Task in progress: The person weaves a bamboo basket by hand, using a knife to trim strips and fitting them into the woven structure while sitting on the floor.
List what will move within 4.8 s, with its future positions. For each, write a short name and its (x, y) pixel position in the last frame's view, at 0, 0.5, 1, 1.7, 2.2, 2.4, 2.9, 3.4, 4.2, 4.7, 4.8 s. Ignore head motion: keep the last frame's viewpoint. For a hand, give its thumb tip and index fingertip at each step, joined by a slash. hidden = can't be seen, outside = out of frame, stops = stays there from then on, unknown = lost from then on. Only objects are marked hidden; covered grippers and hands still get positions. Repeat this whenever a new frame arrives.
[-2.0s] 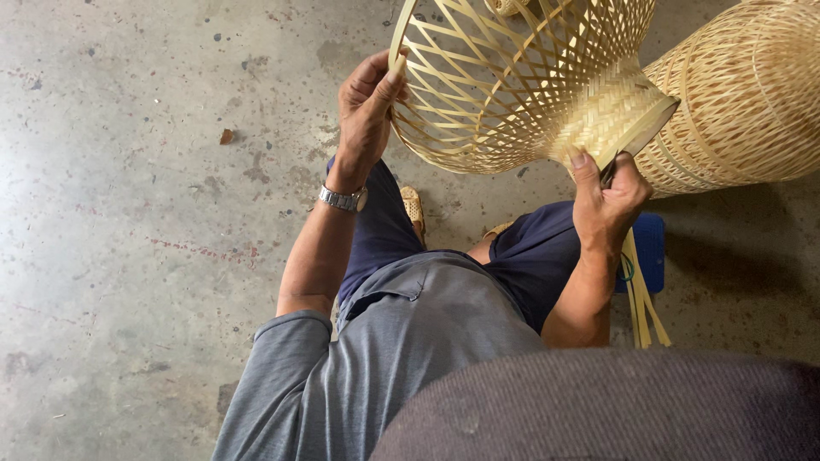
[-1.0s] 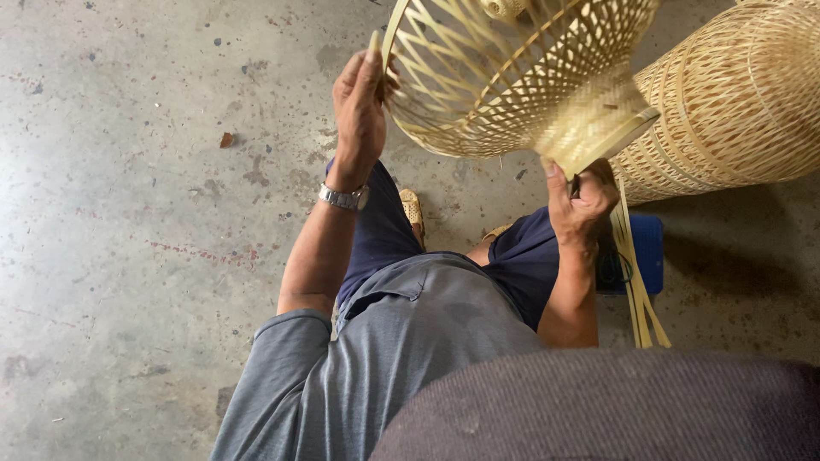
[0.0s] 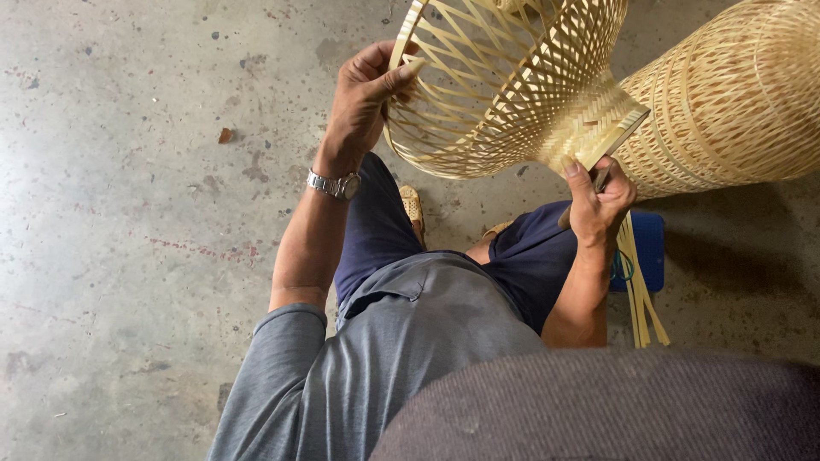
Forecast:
flared woven bamboo basket: (512, 79) (504, 88) (532, 92) (560, 97) (540, 96) (528, 93) (524, 90) (531, 88) (522, 85) (512, 85) (512, 86)
wooden-handled knife: (594, 187) (586, 190) (632, 204) (638, 221) (628, 213) (600, 211) (597, 208) (579, 216) (573, 202) (561, 207) (561, 206)
left hand: (407, 73)/(413, 52) (402, 77)/(403, 57) (376, 74)/(396, 60) (409, 125)/(433, 118) (395, 114)/(412, 108) (394, 117)/(406, 111) (385, 92)/(403, 65) (392, 100)/(405, 91) (407, 67)/(415, 46) (395, 69)/(400, 54) (396, 69)/(399, 54)
right hand: (570, 160)/(577, 170) (559, 169)/(563, 175) (602, 176)/(606, 178) (627, 194)/(630, 198) (600, 190)/(601, 195) (582, 188)/(585, 202) (575, 183)/(577, 189) (573, 187)/(577, 211) (551, 182)/(566, 204) (537, 187)/(554, 211) (537, 186)/(555, 211)

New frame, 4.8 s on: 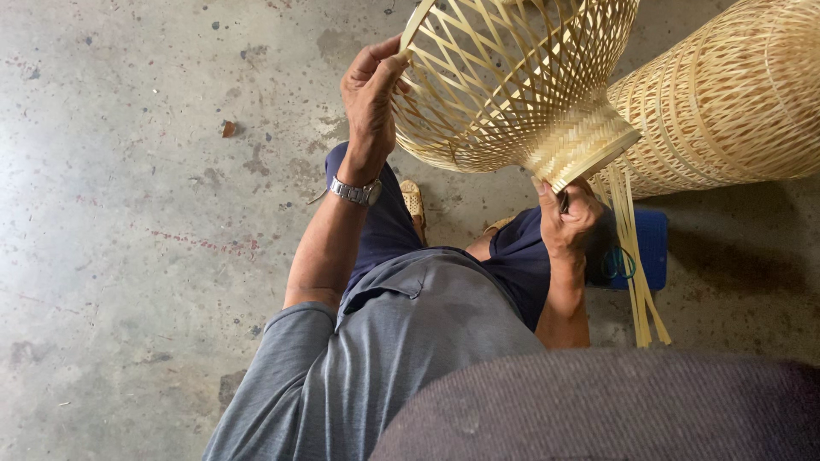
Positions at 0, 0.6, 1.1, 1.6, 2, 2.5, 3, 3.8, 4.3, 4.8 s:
flared woven bamboo basket: (516, 79) (521, 82) (518, 82) (514, 86) (516, 85) (527, 77) (530, 76) (475, 36) (495, 57) (509, 69)
wooden-handled knife: (564, 202) (576, 201) (577, 194) (579, 197) (583, 191) (592, 191) (594, 187) (532, 225) (585, 156) (579, 170)
left hand: (399, 60)/(403, 45) (414, 68)/(415, 54) (406, 62)/(411, 53) (412, 65)/(414, 59) (415, 72)/(415, 61) (402, 74)/(408, 59) (399, 66)/(418, 50) (379, 57)/(391, 38) (390, 102)/(401, 93) (401, 66)/(394, 48)
right hand: (540, 182)/(557, 207) (552, 179)/(569, 204) (551, 174)/(563, 188) (552, 177)/(563, 186) (556, 171)/(573, 193) (571, 166)/(576, 177) (571, 163)/(581, 185) (544, 184)/(532, 182) (591, 101)/(586, 99) (574, 134)/(575, 155)

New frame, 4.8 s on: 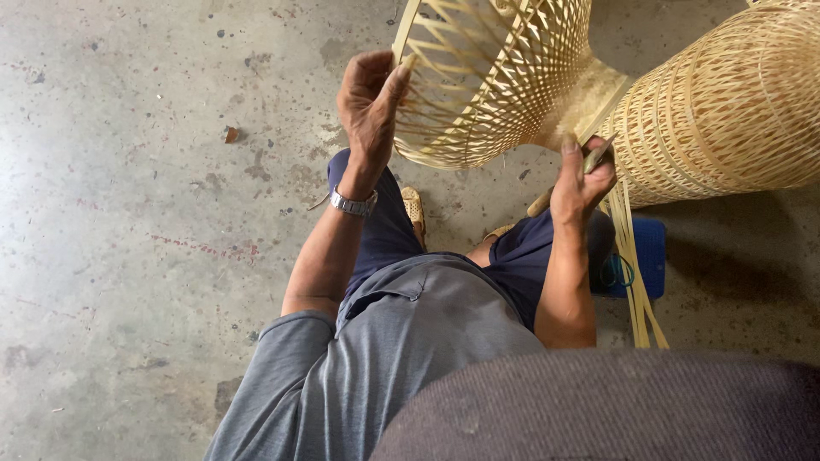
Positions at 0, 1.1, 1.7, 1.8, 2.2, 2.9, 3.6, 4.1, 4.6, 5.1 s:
flared woven bamboo basket: (506, 74) (558, 112) (590, 130) (597, 128) (604, 135) (593, 134) (564, 123) (478, 98) (413, 108) (329, 126)
wooden-handled knife: (577, 173) hidden hidden hidden hidden hidden hidden hidden hidden (495, 236)
left hand: (400, 71)/(394, 54) (382, 111)/(379, 86) (397, 133)/(403, 99) (399, 133)/(403, 98) (398, 130)/(394, 94) (385, 122)/(377, 87) (376, 112)/(369, 81) (380, 100)/(359, 63) (415, 62)/(414, 50) unknown
right hand: (571, 138)/(572, 158) (591, 148)/(585, 137) (607, 143)/(596, 135) (611, 141)/(600, 134) (627, 126)/(615, 122) (626, 111)/(611, 117) (639, 55)/(622, 76) (559, 44)/(566, 67) (477, 59)/(468, 33) (489, 199)/(478, 205)

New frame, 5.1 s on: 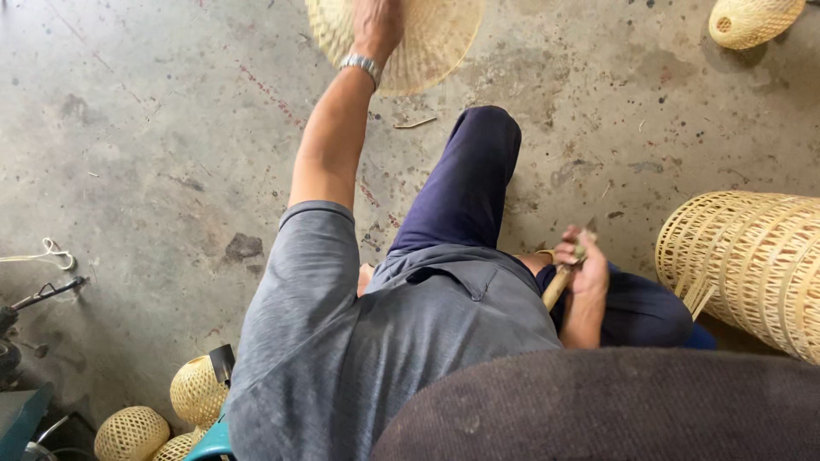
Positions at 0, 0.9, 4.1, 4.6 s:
flared woven bamboo basket: (521, 76) (401, 45) stops
right hand: (587, 228)/(573, 227) (588, 249)/(567, 245) unknown

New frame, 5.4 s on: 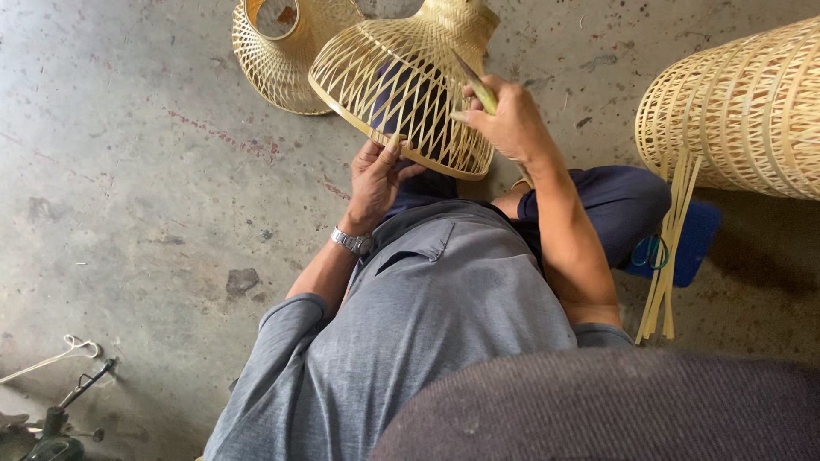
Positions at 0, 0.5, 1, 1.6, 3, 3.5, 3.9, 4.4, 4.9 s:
flared woven bamboo basket: (407, 85) (414, 83) (433, 83) (544, 77) (590, 60) (596, 51) (607, 53) (603, 59) (602, 35)
wooden-handled knife: (487, 102) (478, 99) (496, 103) (633, 104) (694, 131) (694, 138) (696, 151) (684, 161) (693, 186)
thin bamboo sliver: hidden hidden hidden hidden hidden hidden hidden (465, 32) (493, 54)
left hand: (391, 142)/(402, 135) (396, 144)/(406, 137) (408, 147)/(416, 144) (479, 155)/(491, 146) (472, 87)/(474, 60) (460, 55)/(472, 47) (411, 38)/(421, 41) (437, 58)/(438, 21) (531, 85)/(534, 75)
right hand: (459, 113)/(468, 101) (441, 111)/(462, 97) (465, 109)/(475, 109) (629, 56)/(624, 69) (665, 98)/(672, 116) (670, 107)/(669, 117) (680, 120)/(679, 122) (680, 124)/(679, 137) (735, 143)/(707, 131)

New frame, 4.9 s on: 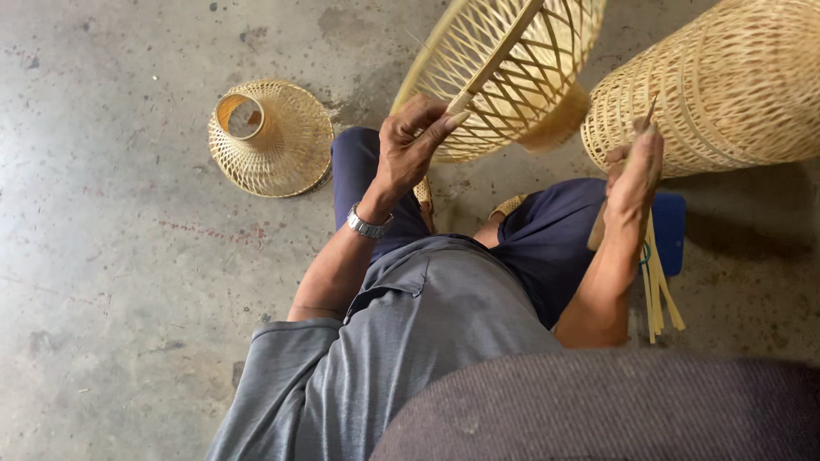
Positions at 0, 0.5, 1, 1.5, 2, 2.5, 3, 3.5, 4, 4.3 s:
flared woven bamboo basket: (502, 72) (426, 50) (399, 46) (397, 47) (487, 58) (512, 60) stops
wooden-handled knife: (627, 173) (526, 134) (506, 119) (635, 19) (576, 152) (592, 149) (588, 159) (603, 159) (617, 138) (616, 141)
thin bamboo sliver: (421, 104) (450, 118) (481, 133) (582, 40) hidden hidden hidden hidden hidden hidden
left hand: (458, 121)/(458, 113) (474, 114)/(470, 99) (467, 111)/(464, 95) (446, 100)/(442, 89) (420, 88)/(415, 81) (411, 80)/(400, 55) (397, 70)/(394, 58) (388, 83)/(406, 83) (403, 101)/(413, 102) (403, 92)/(412, 76)
right hand: (645, 130)/(624, 125) (500, 146)/(533, 71) (492, 131)/(491, 77) (624, 26)/outside (590, 108)/(572, 111) (578, 123)/(581, 141) (570, 132)/(575, 143) (588, 130)/(591, 145) (595, 109)/(606, 123) (594, 113)/(606, 135)

